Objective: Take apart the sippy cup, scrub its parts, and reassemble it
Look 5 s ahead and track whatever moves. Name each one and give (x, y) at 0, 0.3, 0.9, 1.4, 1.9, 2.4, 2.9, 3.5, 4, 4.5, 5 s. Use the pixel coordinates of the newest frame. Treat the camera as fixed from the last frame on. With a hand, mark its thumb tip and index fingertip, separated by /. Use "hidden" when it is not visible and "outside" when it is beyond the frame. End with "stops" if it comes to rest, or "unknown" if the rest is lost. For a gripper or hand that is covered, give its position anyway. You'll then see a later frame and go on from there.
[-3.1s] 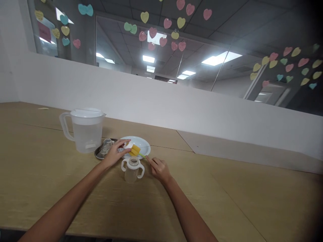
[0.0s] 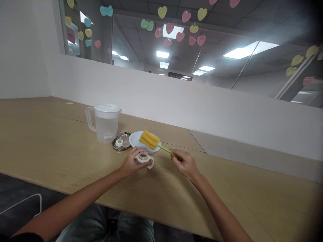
yellow sponge brush with green handle: (156, 144) (156, 158) (170, 137) (174, 159) (172, 160) (170, 158) (169, 158) (169, 157) stops
clear sippy cup body with white handles: (143, 163) (139, 159) (144, 134) (145, 128) (136, 155) (137, 158) stops
clear silicone spout with straw: hidden hidden hidden hidden (126, 142) (126, 142) (126, 142) (126, 142) (127, 142) (128, 141) (127, 135)
thin wire straw brush: (146, 142) (146, 142) (146, 142) (146, 142) (146, 142) (146, 142) (146, 142) (146, 142) (150, 142) (149, 142) (151, 135)
left hand: (149, 163)/(147, 153) (147, 165)/(145, 148) (145, 134)/(151, 129) (150, 131)/(149, 122) (143, 157)/(140, 148) (142, 159)/(140, 149) (123, 140)/(123, 138) (122, 140)/(125, 140) (122, 143)/(128, 144) (124, 141)/(126, 144) (125, 138)/(125, 138)
right hand: (173, 155)/(167, 153) (178, 166)/(171, 167) (189, 154)/(185, 159) (179, 180)/(176, 178) (173, 183)/(173, 178) (171, 181)/(171, 177) (169, 177)/(170, 177) (172, 177)/(171, 177) (162, 145)/(160, 142) (160, 142)/(156, 144) (161, 135)/(158, 138)

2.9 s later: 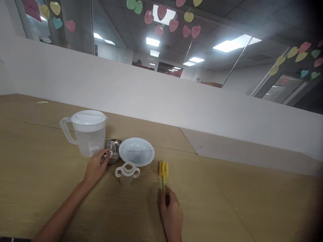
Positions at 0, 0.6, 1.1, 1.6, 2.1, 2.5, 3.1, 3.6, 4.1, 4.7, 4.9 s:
clear silicone spout with straw: (115, 156) (115, 156) (116, 154) (117, 152) (117, 146) (121, 138) (128, 134) (133, 134) (145, 135) (148, 139) (148, 140)
thin wire straw brush: (140, 151) (140, 151) (142, 150) (142, 149) (144, 144) (133, 144) (140, 140) (143, 140) (150, 141) stops
left hand: (111, 155)/(112, 150) (111, 152)/(115, 150) (111, 154)/(118, 152) (113, 151)/(117, 153) (114, 148)/(115, 147) (117, 142)/(117, 140) (123, 137)/(125, 135) (128, 138)/(130, 136) (141, 139)/(143, 139) (143, 141)/(145, 141) (144, 142)/(146, 143)
right hand: (163, 191)/(164, 188) (166, 192)/(165, 188) (156, 154)/(153, 150) (153, 149)/(149, 151) (154, 145)/(150, 148) (146, 150)/(140, 151) (153, 149)/(146, 148) (155, 150)/(149, 151) (158, 148)/(153, 149) (152, 148)/(147, 150) (151, 145)/(148, 144)

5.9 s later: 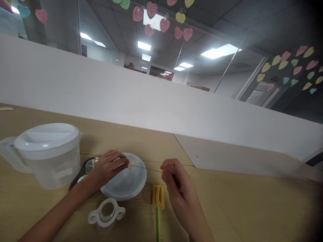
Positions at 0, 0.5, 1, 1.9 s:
clear silicone spout with straw: (130, 165) (126, 161) (125, 178) (109, 183)
thin wire straw brush: (147, 169) (178, 149) (136, 163) (126, 190)
left hand: (126, 163)/(127, 163) (124, 159)/(124, 160) (123, 173)/(123, 177) (104, 189)/(107, 193)
right hand: (165, 169)/(161, 173) (202, 161)/(198, 161) (152, 161)/(146, 161) (109, 195)/(107, 190)

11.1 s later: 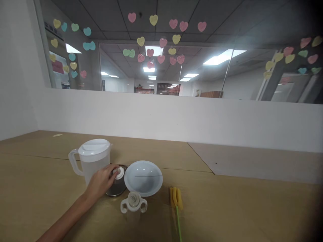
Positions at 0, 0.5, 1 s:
white screw collar ring: (119, 173) (145, 169) (140, 174)
left hand: (118, 170)/(119, 170) (141, 165)/(143, 160) (135, 163)/(134, 165)

